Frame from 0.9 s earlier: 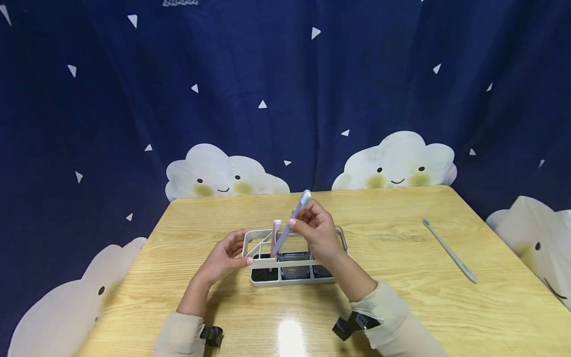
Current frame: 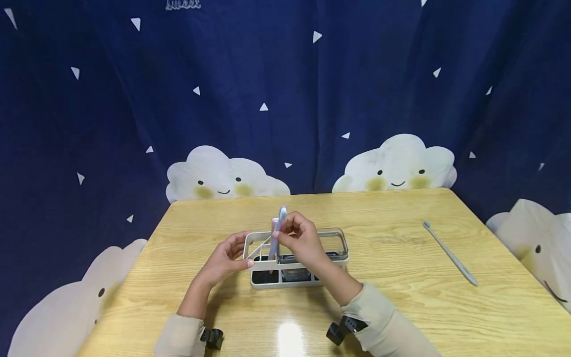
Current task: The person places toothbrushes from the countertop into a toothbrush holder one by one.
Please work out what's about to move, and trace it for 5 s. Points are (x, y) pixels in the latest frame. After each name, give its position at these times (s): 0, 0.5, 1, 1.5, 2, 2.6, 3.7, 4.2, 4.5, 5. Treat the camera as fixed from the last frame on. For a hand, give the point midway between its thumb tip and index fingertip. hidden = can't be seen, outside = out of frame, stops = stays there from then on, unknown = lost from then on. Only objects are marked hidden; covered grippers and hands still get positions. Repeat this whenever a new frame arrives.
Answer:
purple toothbrush: (277, 234) (272, 238) (269, 243) (271, 247) (272, 246) (271, 256) stops
right hand: (281, 231) (276, 235) (275, 243) (278, 244) (278, 242) (292, 239) (323, 234) (342, 230) (356, 227) (374, 226)

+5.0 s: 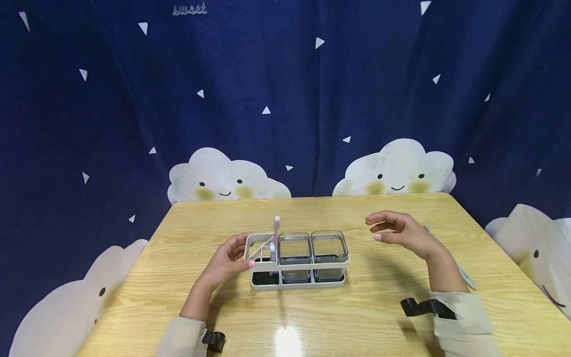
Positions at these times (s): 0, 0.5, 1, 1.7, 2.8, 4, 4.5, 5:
gray toothbrush: (459, 269) (459, 269) (459, 269) (459, 269) (459, 269) (445, 259) (445, 257) (446, 262)
right hand: (374, 228) (392, 227) (411, 229) (429, 229) (444, 236) (439, 242) (437, 245) (438, 249)

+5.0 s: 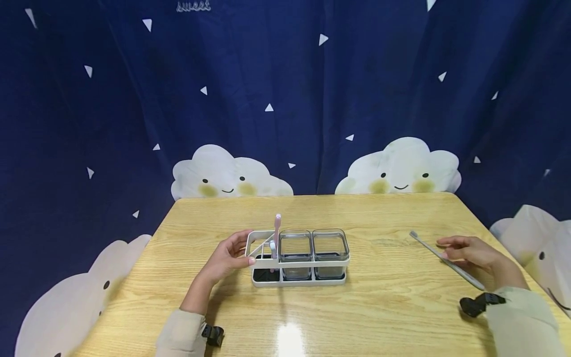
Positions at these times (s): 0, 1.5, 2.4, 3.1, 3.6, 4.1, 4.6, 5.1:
gray toothbrush: (446, 261) (445, 260) (448, 259) (448, 257) (443, 254) (435, 247) (424, 241) (417, 233)
right hand: (441, 250) (443, 246) (446, 247) (439, 243) (441, 239) (436, 229) (429, 225) (423, 220)

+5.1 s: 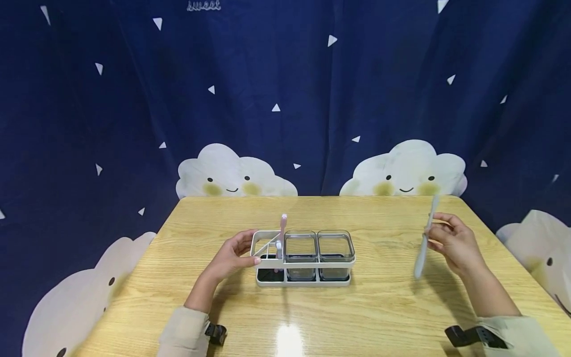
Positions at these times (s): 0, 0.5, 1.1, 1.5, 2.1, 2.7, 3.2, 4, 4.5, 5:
gray toothbrush: (426, 236) (413, 229) (399, 224) (384, 219) (364, 217) (340, 209) (321, 209) (291, 218) (282, 230) (279, 235)
right hand: (429, 223) (416, 217) (402, 211) (387, 210) (371, 205) (348, 201) (328, 203) (295, 210) (285, 223) (281, 230)

